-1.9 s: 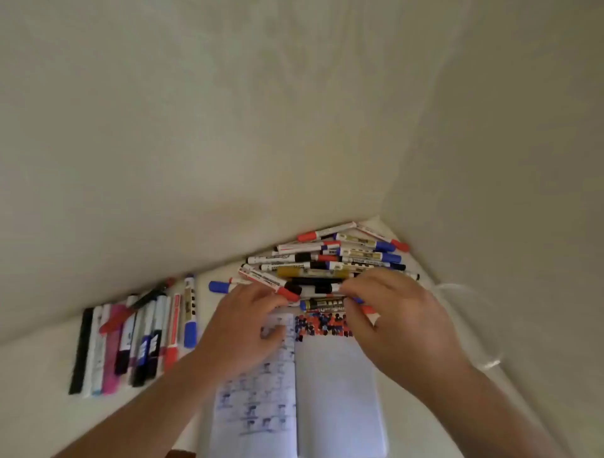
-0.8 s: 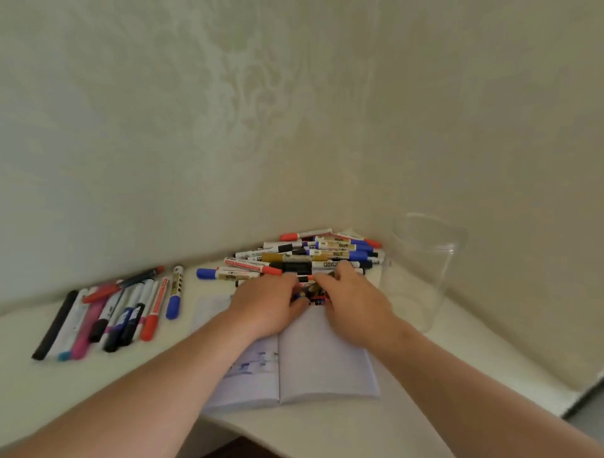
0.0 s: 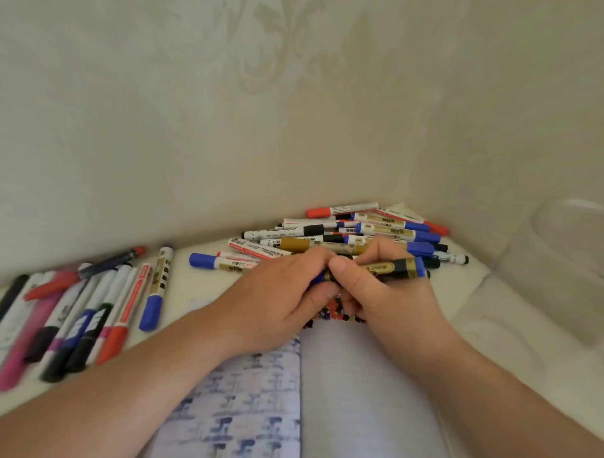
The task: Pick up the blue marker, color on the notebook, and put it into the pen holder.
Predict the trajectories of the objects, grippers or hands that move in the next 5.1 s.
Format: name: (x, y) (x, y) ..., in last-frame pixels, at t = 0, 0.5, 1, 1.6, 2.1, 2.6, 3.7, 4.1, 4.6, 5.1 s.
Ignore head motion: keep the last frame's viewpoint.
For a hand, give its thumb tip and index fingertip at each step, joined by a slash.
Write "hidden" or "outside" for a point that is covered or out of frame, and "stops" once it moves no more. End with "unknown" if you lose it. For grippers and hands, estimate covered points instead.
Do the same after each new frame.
blue marker with black and gold barrel: (370, 271) (402, 280) (372, 302) (371, 303) (374, 301) (373, 302) (336, 263) (319, 264) (375, 271) outside
left hand: (339, 284)/(341, 276) (321, 310)/(313, 267) (308, 332)/(328, 313) (308, 329)/(330, 310) (308, 332)/(329, 310) (310, 330)/(330, 308) (289, 234)/(288, 255) (272, 215)/(276, 249) (307, 269)/(306, 283) (183, 278)/(168, 279)
right hand: (337, 260)/(358, 276) (359, 269)/(369, 277) (331, 302)/(347, 312) (332, 307)/(345, 318) (335, 305)/(349, 317) (333, 305)/(348, 319) (358, 265)/(330, 263) (349, 270)/(328, 266) (388, 273)/(410, 260) outside

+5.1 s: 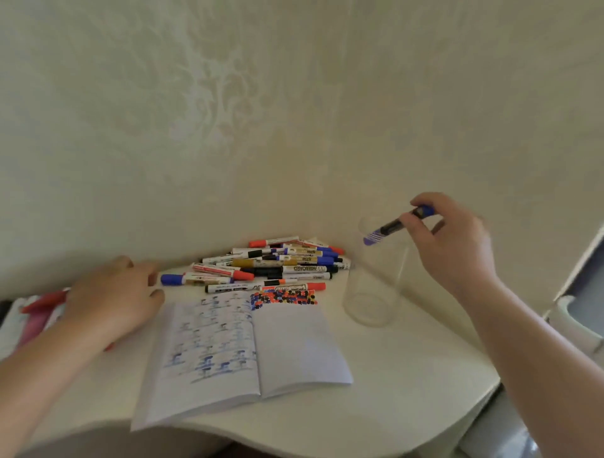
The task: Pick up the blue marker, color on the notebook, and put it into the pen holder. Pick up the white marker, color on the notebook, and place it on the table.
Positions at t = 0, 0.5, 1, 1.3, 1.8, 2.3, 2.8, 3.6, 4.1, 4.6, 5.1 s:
blue marker with black and gold barrel: (397, 225) (371, 271) stops
white marker with blue cap: (140, 293) (146, 289) (196, 219) (285, 254) (286, 269) (279, 273) (296, 266) (300, 266) (298, 278) (297, 282) (296, 283)
all-black marker: hidden hidden outside outside outside outside outside (58, 324) (106, 303) stops
bunch of assorted markers: (33, 319) (33, 319) (33, 319) (33, 319) (33, 319) (33, 319) (59, 323) (148, 306) (141, 298) stops
left hand: (161, 284)/(150, 286) (147, 295)/(128, 304) (178, 249)/(182, 262) (257, 265)/(256, 274) (270, 273)/(265, 277) (266, 284)/(264, 275) (18, 288)/outside (164, 266)/(141, 260) (275, 319)/(256, 291) (275, 318)/(254, 295) (275, 319)/(254, 297)
right hand: (408, 214)/(414, 201) (375, 250)/(383, 248) (316, 251)/(319, 245) (273, 243)/(270, 254) (262, 264)/(277, 272) (253, 267)/(267, 274) (274, 256)/(266, 262) (287, 255)/(288, 264) (273, 284)/(286, 286) (271, 290)/(283, 291) (273, 294)/(284, 292)

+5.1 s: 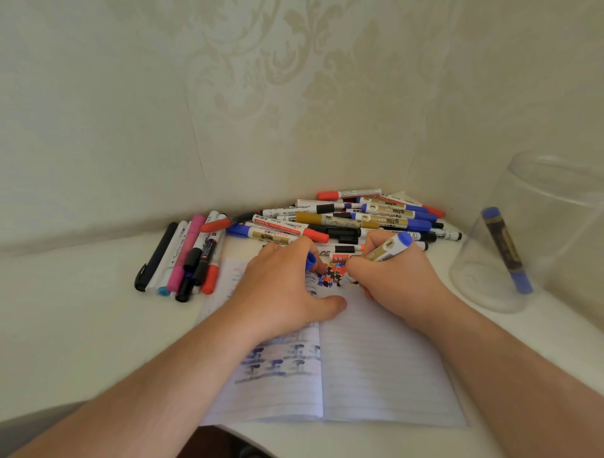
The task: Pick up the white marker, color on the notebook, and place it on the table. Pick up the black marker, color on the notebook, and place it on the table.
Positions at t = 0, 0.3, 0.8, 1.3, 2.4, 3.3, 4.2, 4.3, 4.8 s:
white marker with blue cap: (379, 253) (379, 253) (381, 251) (373, 242) (323, 241) outside outside stops
all-black marker: (156, 256) (156, 256) (156, 256) (156, 256) (156, 256) (156, 256) (159, 245) (157, 246) (277, 183)
left hand: (349, 302)/(323, 267) (349, 301)/(324, 266) (350, 299)/(325, 265) (340, 282)/(321, 254) (282, 221)/(286, 242) outside (160, 253)/(168, 234) (163, 256)/(159, 226) (261, 204)/(282, 180)
right hand: (348, 266)/(364, 266) (347, 263)/(364, 265) (345, 263)/(365, 265) (340, 246)/(351, 241) (337, 231)/(338, 242) (340, 244)/(336, 235) (346, 237)/(339, 236) (343, 237)/(339, 235) (344, 229)/(338, 222)

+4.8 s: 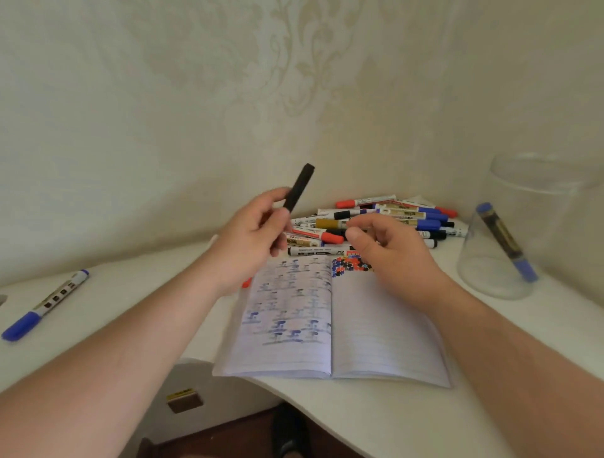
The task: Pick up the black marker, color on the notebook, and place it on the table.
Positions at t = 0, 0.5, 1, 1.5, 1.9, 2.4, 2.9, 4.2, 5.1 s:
all-black marker: (293, 195) (384, 240) (395, 232) (383, 246) (384, 246) (384, 246) (379, 249) (345, 234) (257, 227)
left hand: (283, 212)/(297, 193) (366, 249)/(374, 244) (352, 285)/(347, 263) (354, 286)/(348, 262) (354, 286)/(349, 263) (354, 285)/(349, 263) (352, 288)/(350, 259) (325, 226)/(334, 233) (249, 235)/(250, 227)
right hand: (349, 228)/(345, 223) (376, 227)/(357, 220) (361, 240)/(369, 243) (357, 259)/(368, 261) (359, 261)/(369, 262) (358, 260)/(369, 262) (357, 264)/(369, 263) (357, 244)/(358, 239) (357, 248)/(363, 229)

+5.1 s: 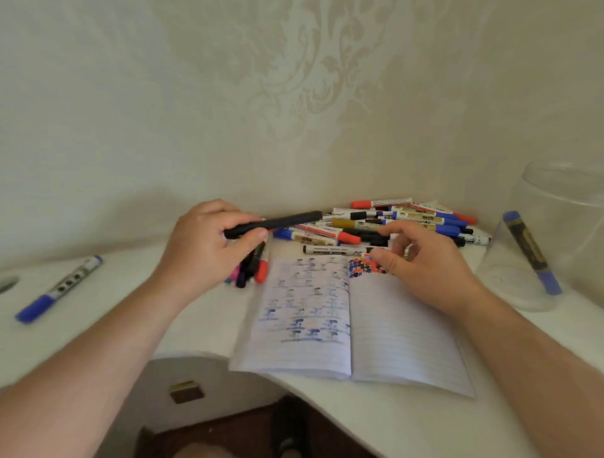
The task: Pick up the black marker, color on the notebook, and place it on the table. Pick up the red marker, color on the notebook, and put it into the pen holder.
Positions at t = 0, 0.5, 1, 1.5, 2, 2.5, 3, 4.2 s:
all-black marker: (274, 224) (46, 295) (53, 294) (61, 292) (61, 292) hidden hidden hidden
red-capped whiteboard marker: (327, 231) (327, 231) (327, 231) (327, 231) (333, 229) (397, 228) (403, 239) (403, 246)
left hand: (262, 232)/(262, 223) (46, 305)/(46, 299) (117, 266)/(118, 269) (314, 225)/(317, 211) (333, 222)/(336, 219) (371, 221)/(371, 211) (382, 254)/(368, 248) (385, 257)/(374, 258)
right hand: (371, 250)/(377, 232) (371, 249)/(369, 247) (375, 241)/(373, 239) (379, 246)/(375, 240) (381, 231)/(377, 237) (379, 225)/(382, 229) (373, 237)/(392, 244) (369, 248)/(391, 251)

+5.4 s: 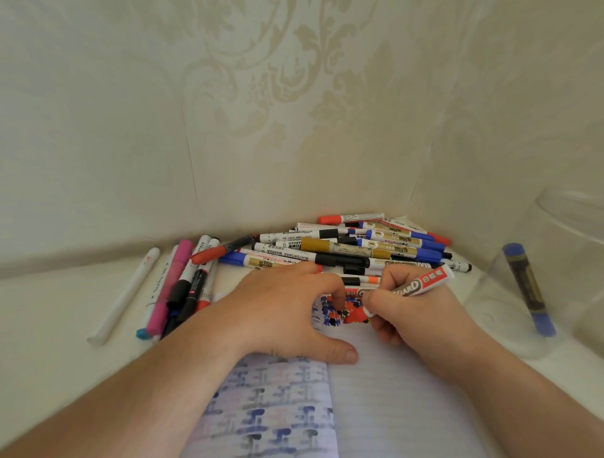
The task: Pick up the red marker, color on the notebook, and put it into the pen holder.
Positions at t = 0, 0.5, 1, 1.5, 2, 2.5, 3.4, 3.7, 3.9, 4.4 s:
red-capped whiteboard marker: (411, 287) (408, 292) (409, 290) (405, 291) (432, 267) (421, 270) (379, 262) (390, 255) (405, 251) outside
left hand: (361, 356)/(343, 302) (360, 357)/(342, 304) (360, 357)/(342, 303) (362, 359)/(344, 304) (328, 271)/(331, 257) (332, 275)/(340, 271) (333, 252)/(337, 268) (343, 261)/(350, 266) (361, 283)/(367, 278) (352, 304)/(353, 294)
right hand: (365, 300)/(377, 308) (366, 303)/(377, 312) (365, 300)/(374, 309) (365, 301)/(375, 310) (389, 261)/(409, 266) (380, 261)/(397, 269) (387, 248)/(356, 248) (402, 233)/(373, 249) (399, 222)/(396, 245) outside

